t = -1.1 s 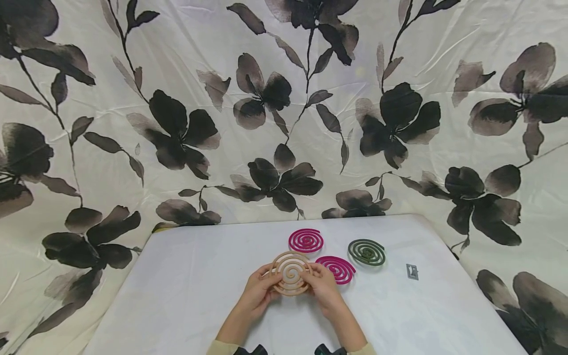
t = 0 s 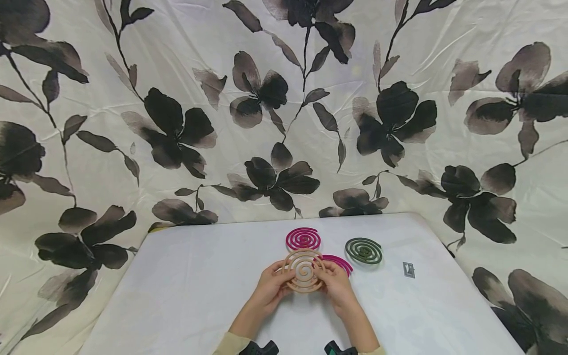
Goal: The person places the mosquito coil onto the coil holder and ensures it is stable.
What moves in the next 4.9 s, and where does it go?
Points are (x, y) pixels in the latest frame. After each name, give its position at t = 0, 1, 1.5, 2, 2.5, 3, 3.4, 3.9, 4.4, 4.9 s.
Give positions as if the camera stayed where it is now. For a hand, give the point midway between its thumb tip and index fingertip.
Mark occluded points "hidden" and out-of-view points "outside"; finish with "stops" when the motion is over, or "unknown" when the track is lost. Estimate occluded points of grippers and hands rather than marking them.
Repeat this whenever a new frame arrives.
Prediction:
tan spiral mosquito coil: (304, 270) (321, 268) (324, 267) (331, 262) (343, 259) (357, 256) (363, 253) (373, 252) (377, 243) (389, 231)
left hand: (286, 266) (303, 263) (305, 262) (312, 255) (324, 251) (336, 247) (344, 245) (354, 243) (358, 234) (368, 223)
right hand: (305, 264) (322, 262) (325, 260) (331, 255) (341, 252) (354, 250) (360, 249) (370, 248) (374, 239) (384, 228)

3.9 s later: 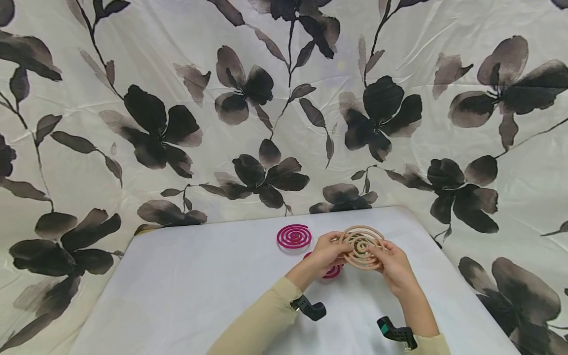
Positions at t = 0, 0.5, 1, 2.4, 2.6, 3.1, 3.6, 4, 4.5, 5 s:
tan spiral mosquito coil: (362, 247) (366, 238) (377, 225) (395, 239) (397, 243) (399, 248) (401, 251) (401, 253) (400, 255) (399, 257)
left hand: (343, 239) (348, 229) (357, 218) (375, 233) (378, 236) (381, 241) (383, 246) (382, 249) (380, 251) (381, 253)
right hand: (359, 243) (364, 234) (373, 223) (391, 235) (393, 238) (394, 242) (396, 246) (395, 248) stops

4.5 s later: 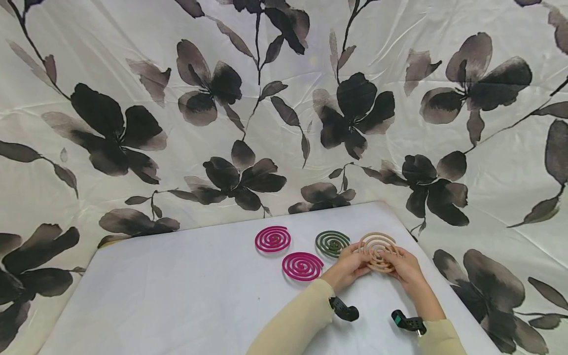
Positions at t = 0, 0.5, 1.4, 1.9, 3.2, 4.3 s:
right hand: (373, 247) (373, 248) (371, 252) (372, 255) stops

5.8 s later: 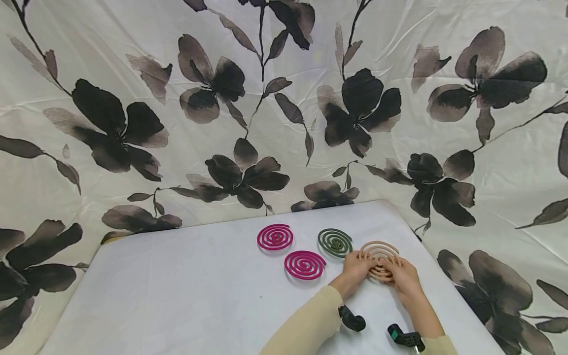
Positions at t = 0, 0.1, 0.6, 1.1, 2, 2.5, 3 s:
left hand: (364, 257) (365, 257) (365, 257) (364, 257) (364, 258) (363, 261) (358, 268)

